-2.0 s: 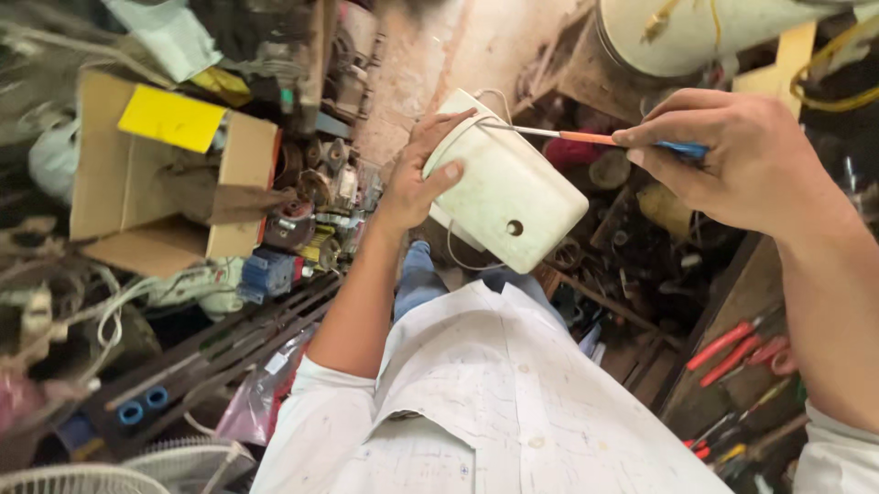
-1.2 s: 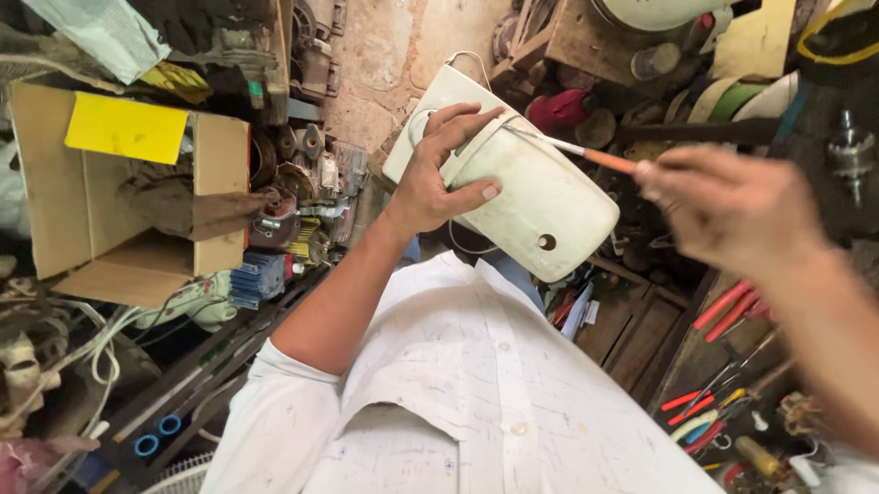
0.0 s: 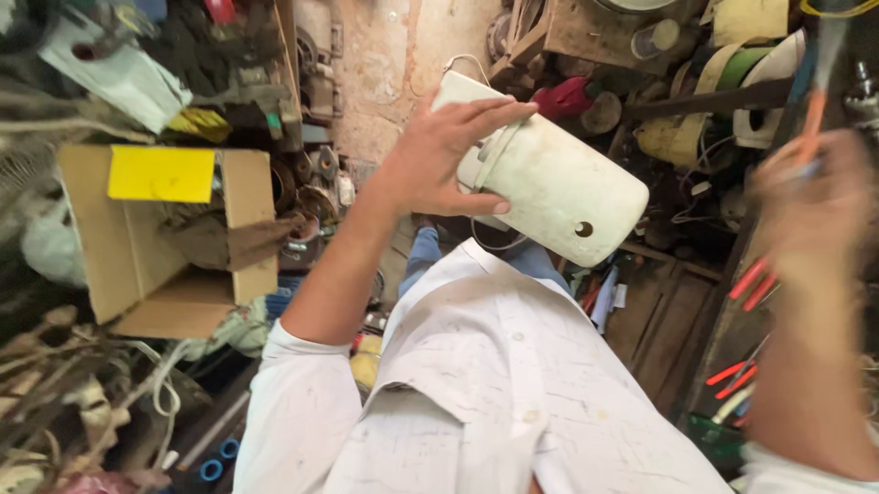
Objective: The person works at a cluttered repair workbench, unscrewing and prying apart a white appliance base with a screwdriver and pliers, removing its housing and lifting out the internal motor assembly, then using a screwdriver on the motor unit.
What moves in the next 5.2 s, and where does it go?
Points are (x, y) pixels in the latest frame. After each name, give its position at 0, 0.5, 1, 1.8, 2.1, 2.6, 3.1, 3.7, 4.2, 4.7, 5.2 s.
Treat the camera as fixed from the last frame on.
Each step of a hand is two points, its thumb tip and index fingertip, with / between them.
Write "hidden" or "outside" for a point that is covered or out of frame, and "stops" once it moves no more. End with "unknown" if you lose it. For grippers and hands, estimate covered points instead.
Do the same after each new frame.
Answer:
orange and blue screwdriver: (812, 126) (653, 163) (655, 150) (629, 240) (615, 218) (574, 182) (561, 155) (549, 168) (517, 218) (661, 280) (618, 241)
white plastic motor cover: (563, 188) (538, 177) (544, 166) (560, 75) (551, 79) (539, 87) (519, 99) (518, 100) (525, 70) (544, 130) (518, 170)
white table fan body with motor: (464, 117) (520, 167) (501, 207) (541, 176) (541, 192) (533, 186) (534, 184) (534, 185) (529, 180) (531, 209) (506, 229)
left hand: (498, 210)/(518, 110) (468, 204)/(515, 98) (472, 201)/(510, 95) (496, 127)/(519, 4) (497, 124)/(525, 2) (495, 118)/(523, 7) (486, 123)/(507, 32) (487, 127)/(500, 22) (505, 103)/outside (482, 182)/(506, 58) (476, 160)/(472, 123)
right hand: (740, 170)/(762, 157) (544, 243)/(621, 186) (567, 223)/(635, 157) (640, 264)/(648, 247) (625, 233)/(633, 216) (587, 205)/(593, 187) (550, 201)/(542, 194) (565, 196)/(561, 184) (512, 251)/(518, 239) (646, 307)/(655, 287) (625, 269)/(625, 252)

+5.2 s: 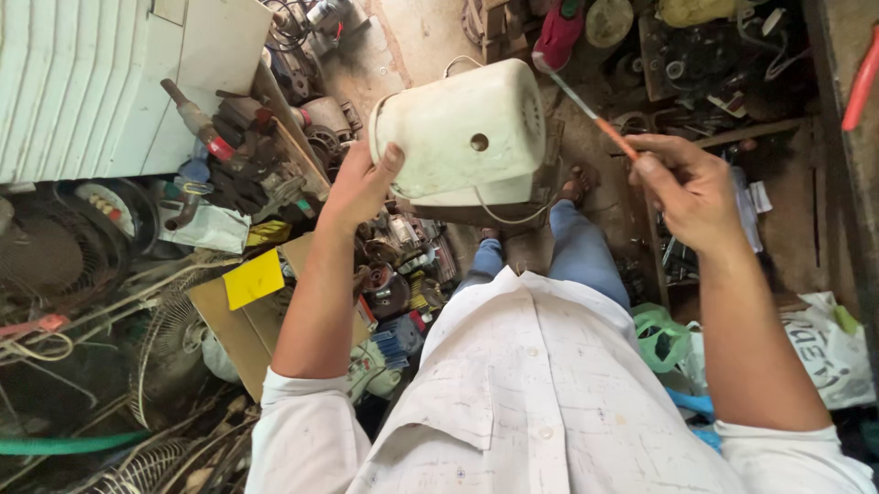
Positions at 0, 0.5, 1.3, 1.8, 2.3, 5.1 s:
orange and blue screwdriver: (617, 139) (599, 162) (528, 213) (483, 124) hidden hidden
white plastic motor cover: (460, 130) (457, 210) (469, 248) (477, 225) (501, 176) (731, 144)
white table fan body with motor: (481, 189) (511, 139) (498, 142) (501, 132) (479, 106) hidden
left hand: (399, 145)/(403, 114) (387, 207)/(403, 167) (387, 230)/(413, 197) (397, 200)/(422, 169) (407, 152)/(429, 144) unknown
right hand: (641, 164)/(633, 145) (637, 172)/(624, 154) (576, 224)/(544, 206) (526, 113)/(500, 113) unknown

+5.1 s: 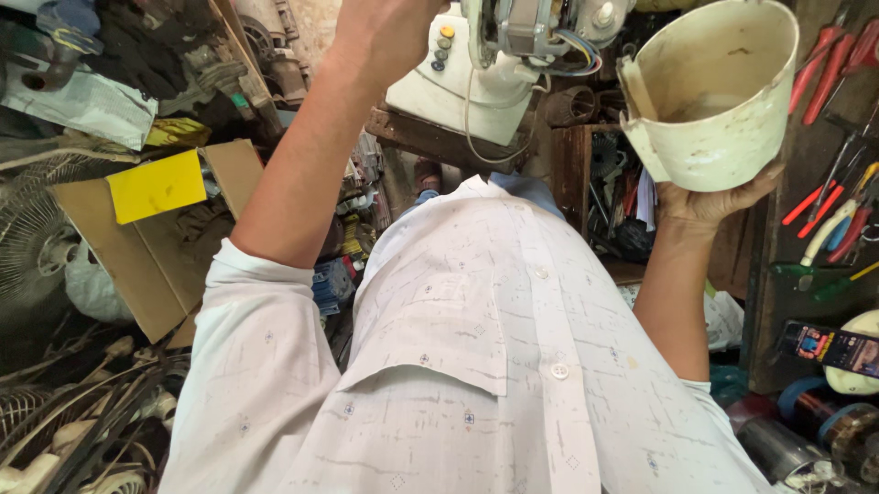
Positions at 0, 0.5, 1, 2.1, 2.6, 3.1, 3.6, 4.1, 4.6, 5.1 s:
orange and blue screwdriver: hidden hidden hidden hidden (830, 7) outside (834, 2) outside outside outside
white plastic motor cover: (710, 99) (716, 106) (755, 131) (744, 131) (753, 118) (768, 105) (749, 107) (859, 23) outside outside
right hand: (783, 170)/(761, 94) (785, 180)/(764, 102) (801, 179)/(779, 94) (804, 158)/(787, 72) (814, 149)/(797, 64) (828, 142)/(805, 58) (818, 145)/(797, 64) outside outside outside

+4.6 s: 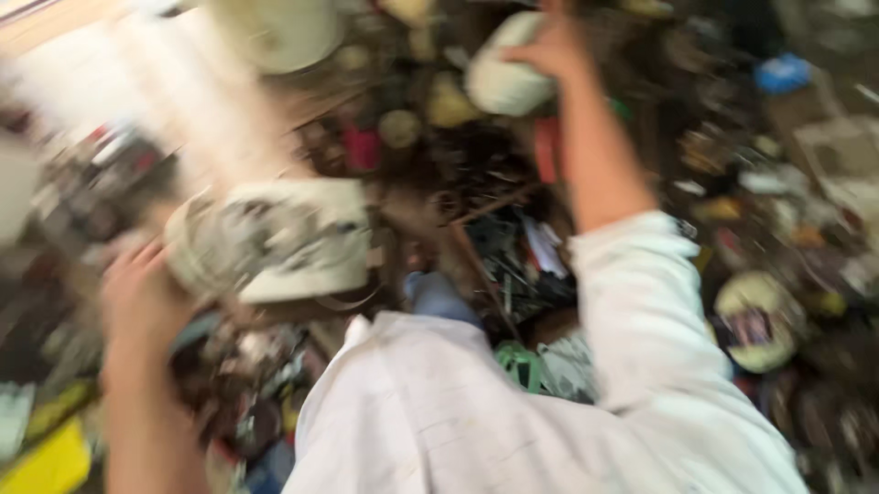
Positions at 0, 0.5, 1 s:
white plastic motor cover: (511, 66) (526, 50) (542, 33)
left hand: (201, 281)/(192, 253) (195, 279)/(189, 255) (193, 248)/(175, 223)
right hand: (492, 55)/outside (556, 19)/(588, 4) (581, 132)/(595, 142)

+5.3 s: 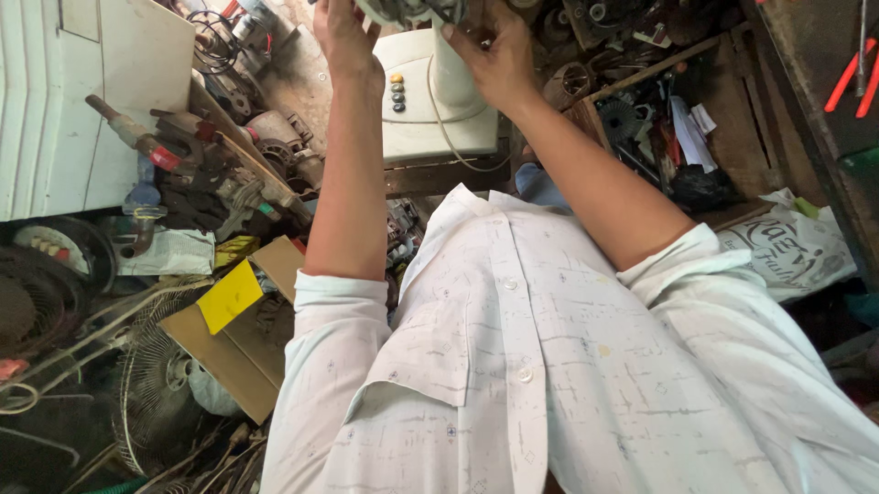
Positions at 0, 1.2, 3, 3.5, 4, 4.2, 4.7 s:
white table fan body with motor: (450, 69) (437, 86) (444, 86) (442, 73) (438, 57) (437, 50) (405, 82)
red-handled paintbrush: hidden hidden hidden hidden (613, 79) (618, 81) outside
right hand: (445, 27)/(463, 31) (499, 46)/outside (596, 118)/(606, 114) (614, 99)/(619, 90) (611, 87)/(618, 80) (619, 110)/(620, 90) outside

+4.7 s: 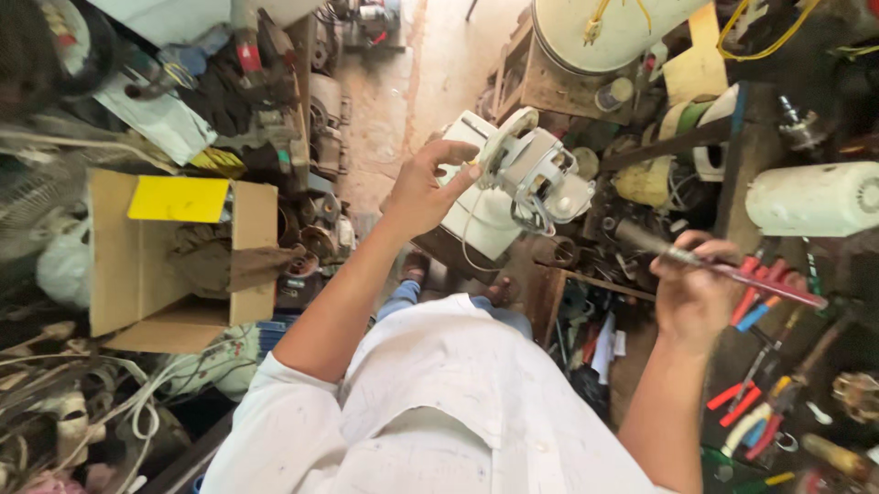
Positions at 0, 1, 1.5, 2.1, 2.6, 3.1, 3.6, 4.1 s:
white table fan body with motor: (501, 189) (500, 197) (502, 200) (510, 191) (511, 195) (487, 196) (480, 202) (501, 199)
red-handled paintbrush: (714, 266) (572, 70) (577, 93) (608, 119) (626, 148) (540, 129) (552, 156) (536, 245)
left hand: (475, 171)/(472, 154) (506, 174)/(501, 166) (506, 176)/(491, 171) (478, 174)/(468, 170) (438, 164)/(436, 162) (404, 170)/(401, 165) (395, 172)/(391, 172) (438, 161)/(415, 175)
right hand: (688, 274)/(700, 253) (572, 59)/(595, 61) (566, 102)/(574, 92) (611, 112)/(620, 104) (595, 155)/(606, 138) (530, 139)/(537, 127) (540, 163)/(546, 153) (527, 219)/(535, 224)

